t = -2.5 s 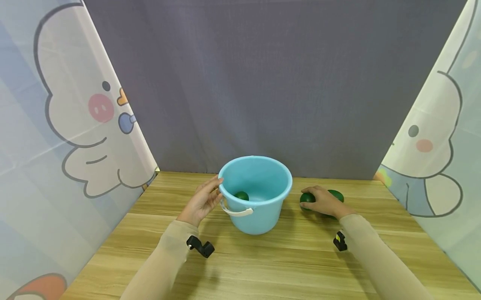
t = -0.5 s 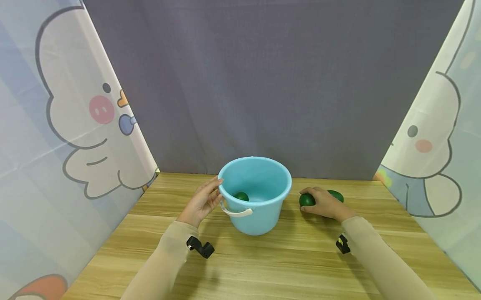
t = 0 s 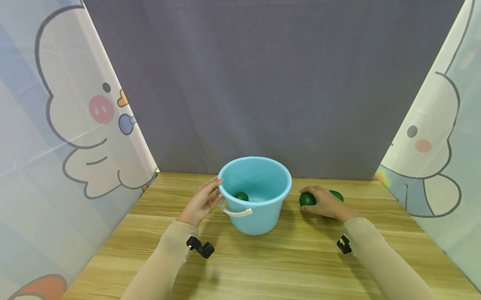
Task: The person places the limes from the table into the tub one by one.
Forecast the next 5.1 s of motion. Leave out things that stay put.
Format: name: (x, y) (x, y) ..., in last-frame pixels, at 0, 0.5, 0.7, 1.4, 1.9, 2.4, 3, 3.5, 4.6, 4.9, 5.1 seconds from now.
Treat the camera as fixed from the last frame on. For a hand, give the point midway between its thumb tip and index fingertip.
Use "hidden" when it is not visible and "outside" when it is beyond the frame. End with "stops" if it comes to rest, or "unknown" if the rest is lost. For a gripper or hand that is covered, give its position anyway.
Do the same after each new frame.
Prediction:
dark green lime: (307, 200) (307, 198) (307, 198) (308, 193) (308, 191) (307, 188) (307, 185) (307, 183) (305, 180) stops
right hand: (303, 202) (304, 200) (304, 200) (304, 196) (304, 193) (304, 190) (303, 187) (304, 186) (302, 183) stops

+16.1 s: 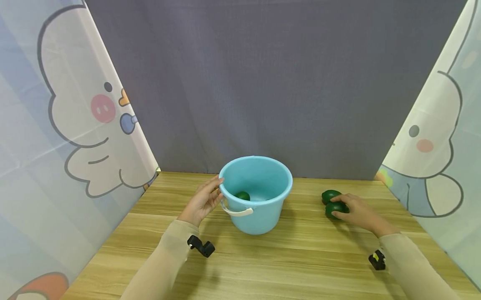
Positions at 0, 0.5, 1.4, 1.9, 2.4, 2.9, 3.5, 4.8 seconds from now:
dark green lime: (337, 211) (337, 212) (336, 214) (336, 214) (337, 213) (336, 211) (335, 208) (328, 202)
right hand: (335, 211) (335, 215) (334, 218) (334, 218) (335, 216) (333, 214) (331, 210) (326, 204)

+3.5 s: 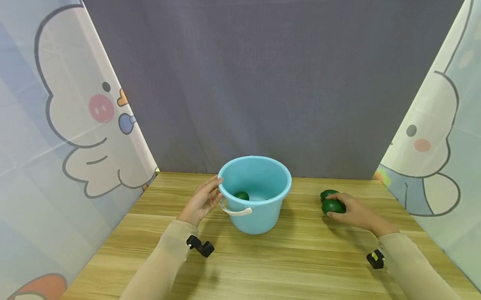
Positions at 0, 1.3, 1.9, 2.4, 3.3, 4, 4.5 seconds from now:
dark green lime: (334, 208) (327, 201) (324, 198) (323, 196) (320, 193) (317, 190) (316, 188)
right hand: (330, 209) (325, 204) (321, 201) (321, 199) (318, 196) (316, 193) (315, 191)

